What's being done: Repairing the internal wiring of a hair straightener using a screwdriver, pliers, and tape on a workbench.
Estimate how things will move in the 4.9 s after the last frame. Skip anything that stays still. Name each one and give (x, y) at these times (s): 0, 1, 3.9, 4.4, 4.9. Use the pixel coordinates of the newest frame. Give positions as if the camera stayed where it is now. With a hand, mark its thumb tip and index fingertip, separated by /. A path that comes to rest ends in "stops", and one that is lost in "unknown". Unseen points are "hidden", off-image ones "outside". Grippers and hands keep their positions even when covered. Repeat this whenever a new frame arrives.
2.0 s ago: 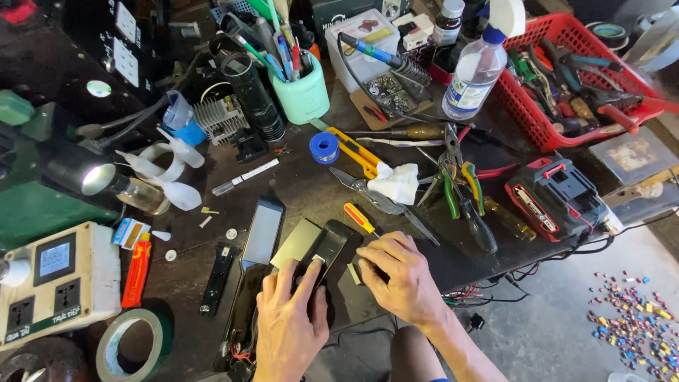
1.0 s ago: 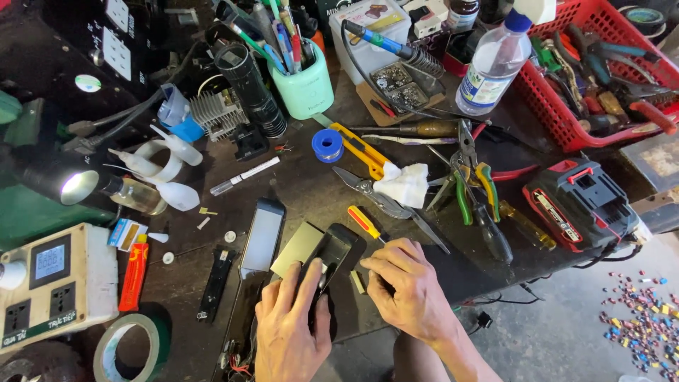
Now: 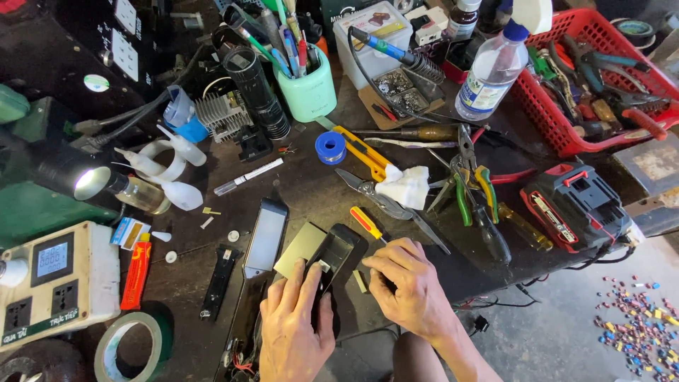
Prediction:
green tape roll: (134, 347) hidden outside outside outside
left hand: (326, 296)/(318, 266) (326, 296)/(322, 274) outside outside outside

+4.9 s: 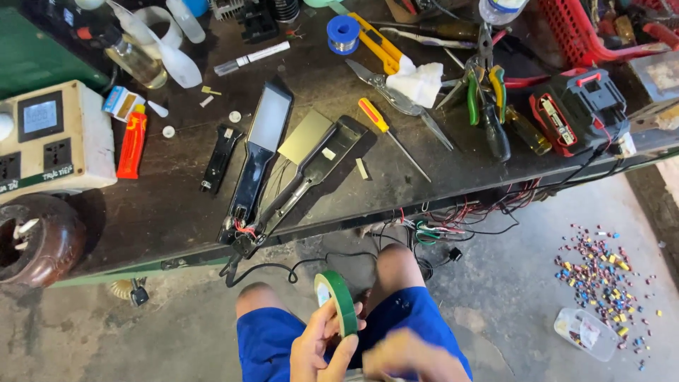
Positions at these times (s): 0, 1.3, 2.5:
right hand: (369, 364)/(365, 343) (355, 326)/(365, 307) (352, 327)/(360, 303)

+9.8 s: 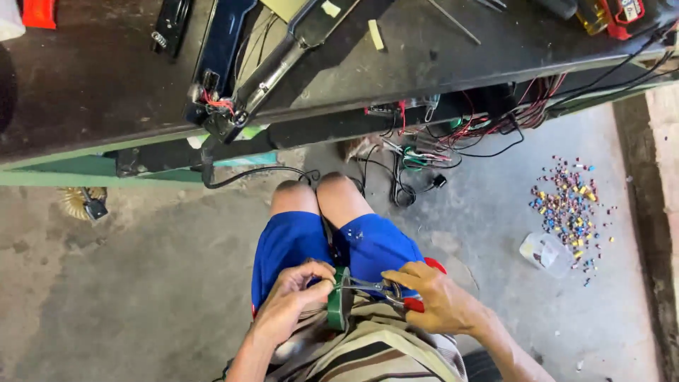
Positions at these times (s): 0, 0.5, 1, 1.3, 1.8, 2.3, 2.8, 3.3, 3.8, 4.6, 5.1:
green tape roll: (338, 300) (343, 306) (346, 306) (344, 305) (342, 307) (339, 310) (352, 313) (346, 308) (350, 311) (353, 317) (340, 272)
red-handled shears: (390, 291) (395, 294) (391, 303) (384, 305) (383, 316) (386, 309) (389, 313) (383, 312) (387, 314) (391, 320) (453, 230)
left hand: (332, 286)/(334, 285) (349, 289)/(345, 290) (351, 289)/(350, 287) (348, 290)/(346, 290) (347, 289)/(347, 279) (356, 281)/(358, 290) (358, 284)/(361, 287) (350, 279)/(351, 279) (358, 280)/(359, 281) (355, 272)/(355, 278) (344, 265)/(341, 255)
right hand: (411, 311)/(383, 275) (419, 308)/(390, 274) (409, 323)/(388, 278) (405, 327)/(385, 280) (397, 322)/(384, 286) (403, 332)/(389, 287) (407, 339)/(395, 290) (407, 340)/(391, 291) (412, 335)/(387, 293) (418, 334)/(395, 299) (449, 236)/(462, 209)

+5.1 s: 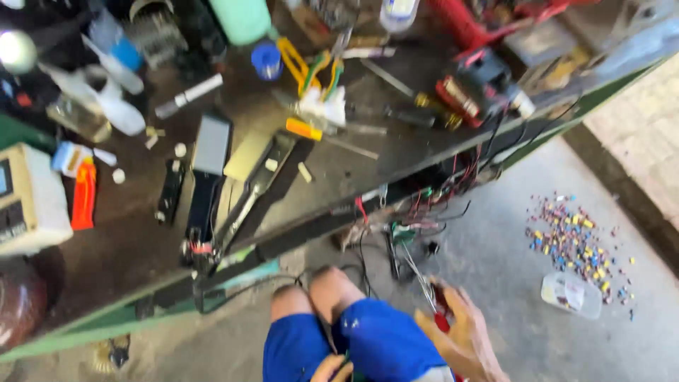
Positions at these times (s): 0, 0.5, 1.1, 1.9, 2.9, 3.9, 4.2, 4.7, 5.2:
green tape roll: (346, 372) hidden hidden hidden hidden (308, 235) stops
red-handled shears: (435, 303) (397, 131) stops
small piece of green tape: hidden hidden (297, 204) (270, 169) (272, 155) stops
right hand: (420, 312)/(427, 283) (379, 145)/(400, 122) (299, 198)/(298, 196) (279, 163)/(279, 169) (281, 153)/(284, 162) stops

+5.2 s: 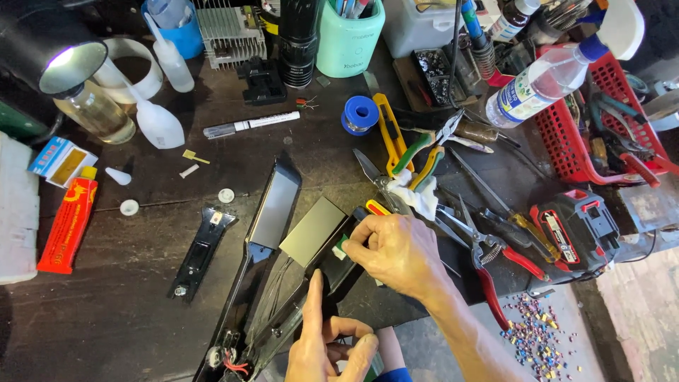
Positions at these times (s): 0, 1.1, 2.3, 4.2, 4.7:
green tape roll: (368, 370) (364, 368) (365, 376) outside outside
right hand: (350, 243)/(355, 254) (342, 246)/(374, 238) (358, 250)/(389, 259) outside outside

